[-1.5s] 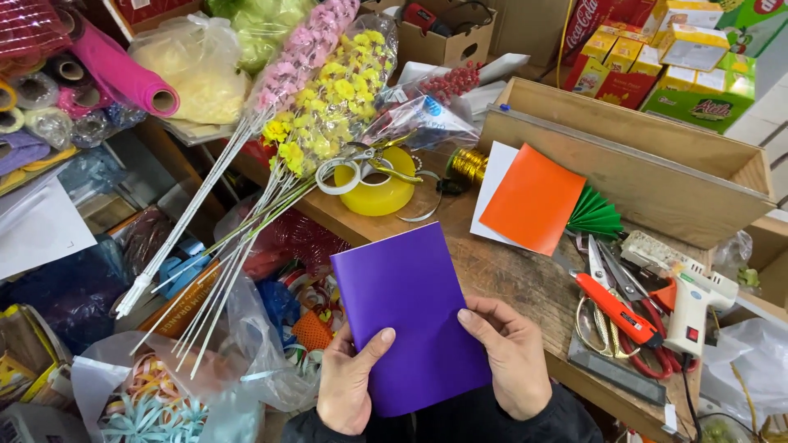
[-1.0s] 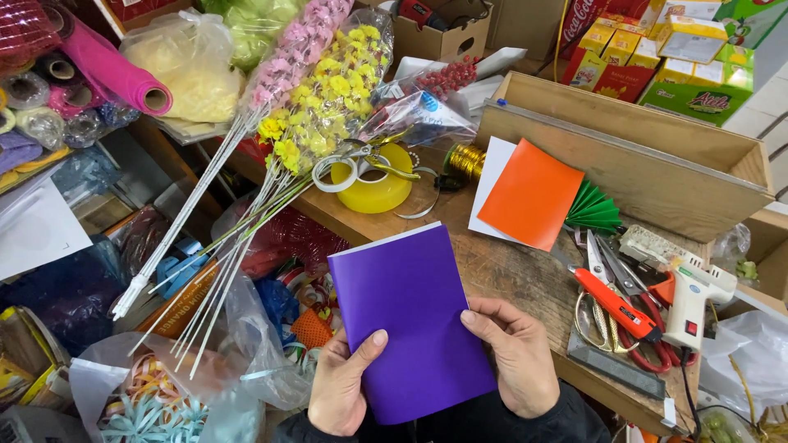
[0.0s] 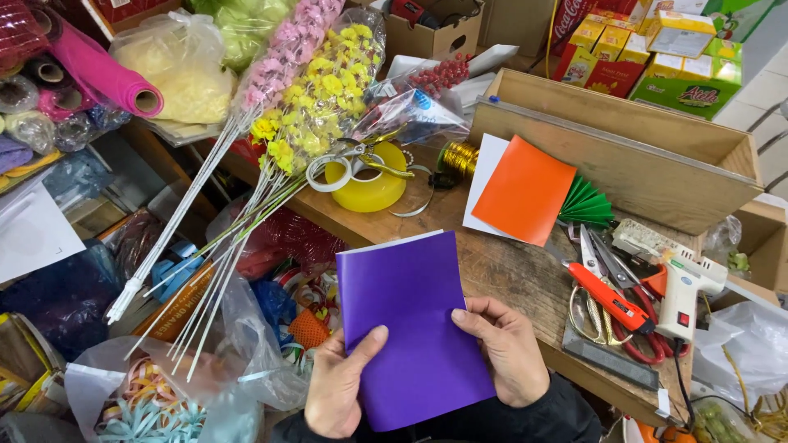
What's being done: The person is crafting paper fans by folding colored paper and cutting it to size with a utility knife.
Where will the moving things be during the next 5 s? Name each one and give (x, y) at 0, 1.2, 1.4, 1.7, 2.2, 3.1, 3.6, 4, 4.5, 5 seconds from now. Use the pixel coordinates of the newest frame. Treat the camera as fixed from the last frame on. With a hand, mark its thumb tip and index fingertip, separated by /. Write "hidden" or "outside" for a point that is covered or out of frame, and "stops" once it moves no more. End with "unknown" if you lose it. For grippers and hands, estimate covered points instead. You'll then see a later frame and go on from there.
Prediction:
purple paper with white back: (412, 330) (399, 410) (424, 409) (361, 379) (430, 393) (436, 312) (437, 361) (432, 381) (385, 353) (447, 325)
left hand: (379, 330)/(379, 312) (424, 355)/(404, 364) (432, 367)/(401, 386) (367, 350)/(337, 369) (407, 369)/(392, 376) (390, 315)/(388, 331) (435, 308)/(416, 265) (439, 309)/(437, 312) (366, 269)/(364, 272) (329, 255)/(364, 213)
right hand: (457, 314)/(459, 310) (420, 364)/(431, 348) (430, 373)/(456, 361) (563, 252)/(577, 251) (443, 353)/(463, 352) (491, 285)/(478, 281) (458, 320)/(451, 323) (440, 322)/(441, 326) (556, 342)/(549, 344) (478, 301)/(468, 282)

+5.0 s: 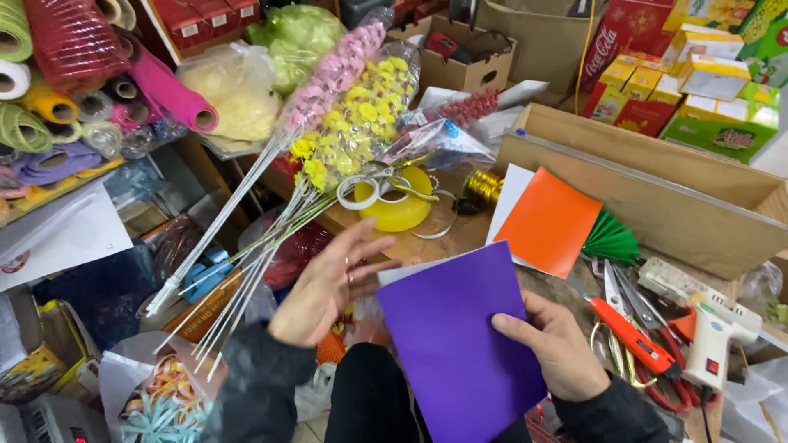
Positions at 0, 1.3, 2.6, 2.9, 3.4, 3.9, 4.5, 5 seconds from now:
purple paper with white back: (462, 342) (457, 373) (442, 368) (433, 357) (427, 326) (441, 323) (430, 317) (417, 298)
left hand: (357, 262)/(390, 227) (412, 336)/(382, 364) (397, 327)/(386, 348) (381, 309)/(385, 311) (380, 286)/(384, 283) (417, 337)/(413, 308) (409, 315)/(415, 305) (396, 303)/(400, 294)
right hand: (493, 321)/(484, 302) (507, 312)/(504, 315) (504, 331)/(483, 362) (497, 349)/(471, 368) (483, 381)/(470, 378) (486, 358)/(474, 344) (473, 370)/(468, 353) (440, 372)/(441, 379)

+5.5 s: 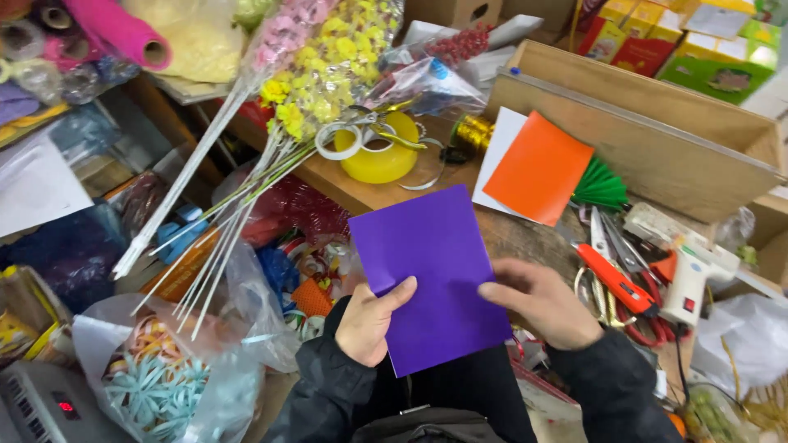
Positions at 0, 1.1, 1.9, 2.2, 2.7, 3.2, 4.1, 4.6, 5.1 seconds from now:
purple paper with white back: (428, 278) (415, 272) (428, 286) (431, 301) (439, 319) (385, 289) (362, 275) (366, 274) (374, 274)
orange utility knife: (613, 278) (613, 278) (613, 278) (613, 278) (613, 278) (597, 264) (502, 361) (501, 360) (511, 356)
left hand: (409, 278)/(414, 258) (397, 273)/(392, 257) (412, 285)/(413, 254) (415, 299)/(416, 266) (422, 323)/(429, 296) (365, 285)/(360, 271) (340, 270)/(350, 266) (345, 269)/(356, 268) (354, 275)/(353, 259)
right hand: (484, 285)/(475, 270) (477, 306)/(482, 320) (478, 267)/(483, 280) (487, 248)/(484, 262) (507, 229)/(490, 253) (592, 280)/(616, 263) (491, 388)/(490, 356) (492, 384)/(490, 353) (503, 381)/(499, 345)

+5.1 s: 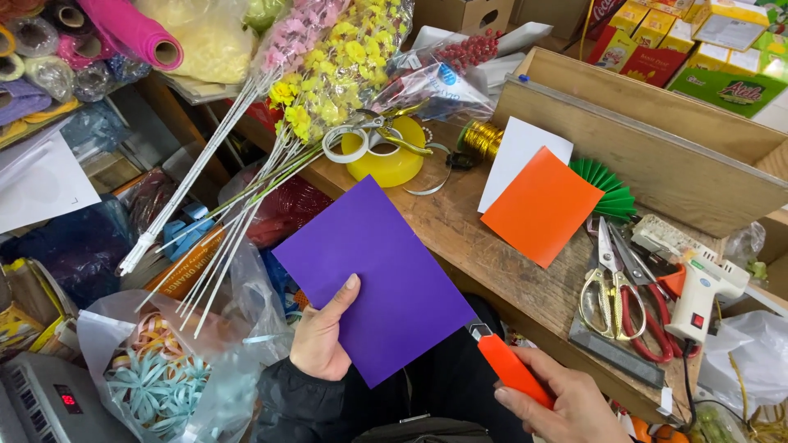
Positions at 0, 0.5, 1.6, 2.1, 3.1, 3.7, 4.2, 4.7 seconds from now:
purple paper with white back: (373, 279) (373, 281) (366, 281) (381, 295) (399, 321) (397, 328) (414, 347) (407, 353)
orange utility knife: (510, 367) (515, 375) (522, 386) (514, 384) (507, 374) (513, 359) (513, 346) (516, 337)
left hand: (353, 280)/(353, 264) (355, 282)/(351, 267) (351, 285)/(340, 261) (363, 296)/(355, 270) (380, 318)/(372, 284) (384, 326)/(382, 296) (397, 338)/(392, 300) (392, 344)/(387, 308)
right hand: (500, 392)/(498, 354) (507, 397)/(508, 357) (512, 411)/(512, 366) (507, 406)/(505, 363) (498, 397)/(497, 352) (506, 388)/(512, 339) (498, 372)/(499, 328) (510, 359)/(514, 314)

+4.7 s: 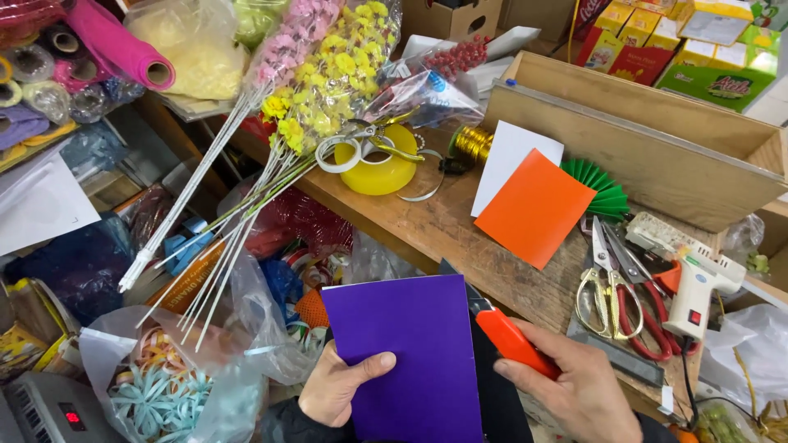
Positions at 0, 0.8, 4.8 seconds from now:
purple paper with white back: (404, 359) (405, 310) hidden
orange utility knife: (510, 340) (638, 262) hidden
clear plastic bag with blue print: (428, 97) (428, 97) (410, 34)
left hand: (388, 352)/(383, 315) (389, 326)/(387, 305) unknown
right hand: (506, 362)/(509, 317) (579, 277)/(592, 258) (477, 53)/(471, 35)

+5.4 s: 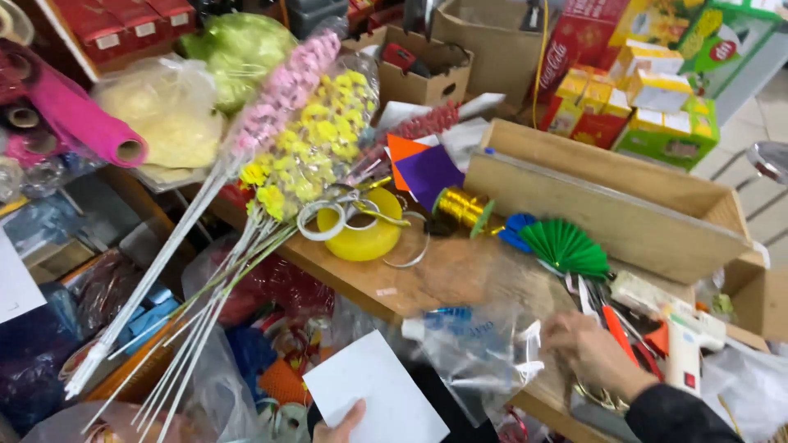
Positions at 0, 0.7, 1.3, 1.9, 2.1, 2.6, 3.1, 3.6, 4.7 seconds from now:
purple paper with white back: (373, 394) (366, 396) (360, 398) (356, 395) (358, 383) (456, 335) (479, 344) (475, 352) (460, 324)
clear plastic bag with blue print: (474, 335) (507, 309) (499, 321) (490, 309) (477, 309) (526, 304) stops
right hand: (560, 343)/(542, 350) (511, 236)/(497, 237) (582, 295)/(578, 292) (440, 334)/(445, 305) (443, 317)/(445, 296) (499, 352)/(504, 350) (517, 339)/(519, 347) (510, 338)/(516, 347) (468, 387)/(465, 347)

